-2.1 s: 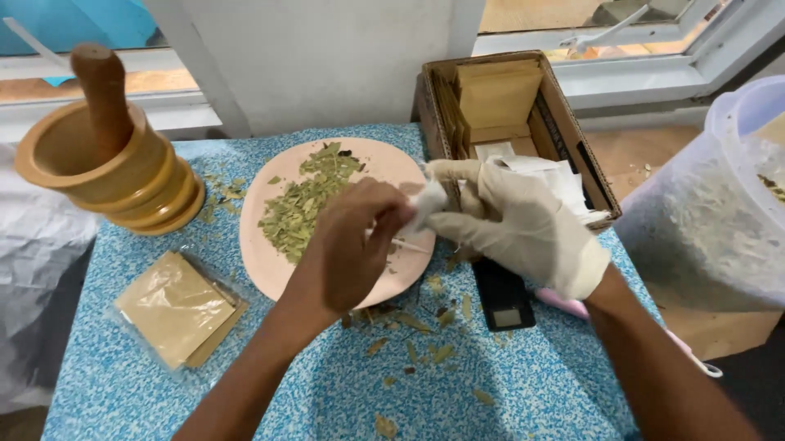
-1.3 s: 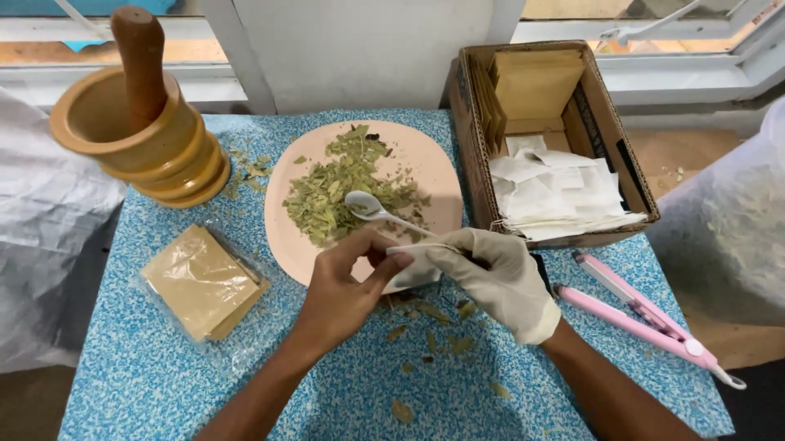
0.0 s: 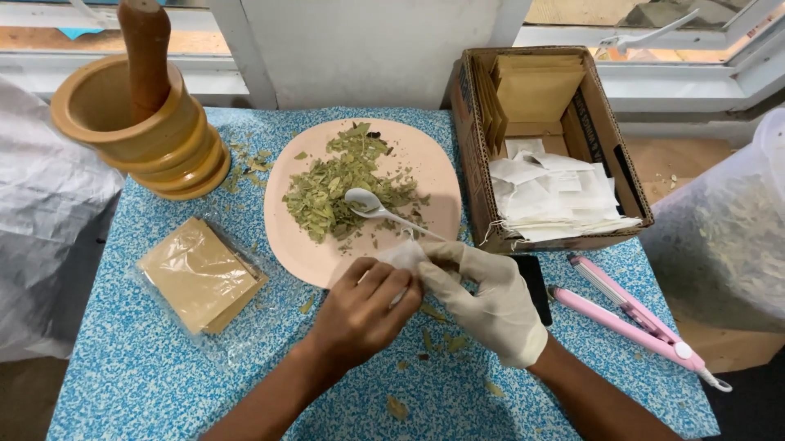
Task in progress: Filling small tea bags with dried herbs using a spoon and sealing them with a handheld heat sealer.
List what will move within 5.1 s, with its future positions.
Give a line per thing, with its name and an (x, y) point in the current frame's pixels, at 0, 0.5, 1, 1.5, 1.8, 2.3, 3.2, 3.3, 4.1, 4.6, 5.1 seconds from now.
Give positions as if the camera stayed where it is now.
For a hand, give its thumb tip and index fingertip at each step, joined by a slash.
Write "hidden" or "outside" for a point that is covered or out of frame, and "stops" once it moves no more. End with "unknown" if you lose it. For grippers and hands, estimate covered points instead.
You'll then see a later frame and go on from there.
small white tea bag: (404, 257) (415, 284) (410, 282) (416, 269) (423, 270) (424, 271) (422, 275) (422, 277) (428, 287) (430, 288) (413, 269)
left hand: (418, 284)/(420, 285) (409, 264)/(404, 264) (404, 265)/(405, 269) (398, 254)/(407, 254) (399, 260)/(414, 255) (404, 254)/(409, 243) (432, 277)/(432, 258) (430, 274)/(426, 268) (428, 278)/(422, 254) (423, 280)/(421, 273) (419, 268)/(416, 262)
right hand: (422, 273)/(413, 252) (417, 269)/(407, 266) (421, 273)/(411, 265) (424, 263)/(421, 250) (431, 256)/(432, 244) (423, 261)/(421, 253) (425, 268)/(424, 259) (424, 266)/(424, 255) (427, 264)/(428, 255) (429, 262)/(427, 252) (423, 274)/(423, 250)

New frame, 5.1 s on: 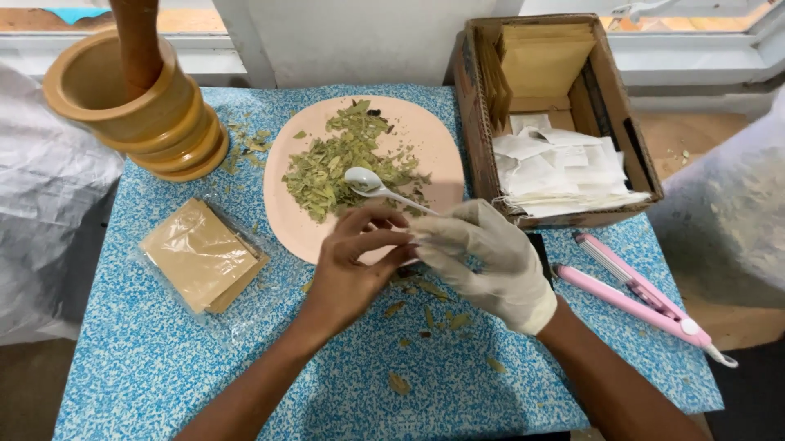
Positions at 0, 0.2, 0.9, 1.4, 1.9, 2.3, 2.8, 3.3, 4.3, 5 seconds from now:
small white tea bag: (415, 249) (435, 236) (419, 224) (420, 223) (405, 220) (427, 230) (435, 238) (426, 237) (419, 239) hidden
pink handheld heat sealer: (634, 293) (634, 293) (628, 293) (601, 276) (476, 204) (472, 236) (468, 240) (458, 241) stops
left hand: (421, 248)/(417, 242) (412, 246)/(407, 235) (398, 236)/(398, 220) (398, 235)/(395, 217) (397, 233)/(396, 217) (409, 244)/(409, 227) (412, 251)/(417, 234) stops
right hand: (424, 252)/(424, 228) (464, 274)/(476, 221) (611, 318)/(637, 268) (589, 300)/(574, 224) (467, 226)/(451, 164) (460, 268)/(466, 185) (452, 267)/(459, 206) (455, 267)/(456, 211) stops

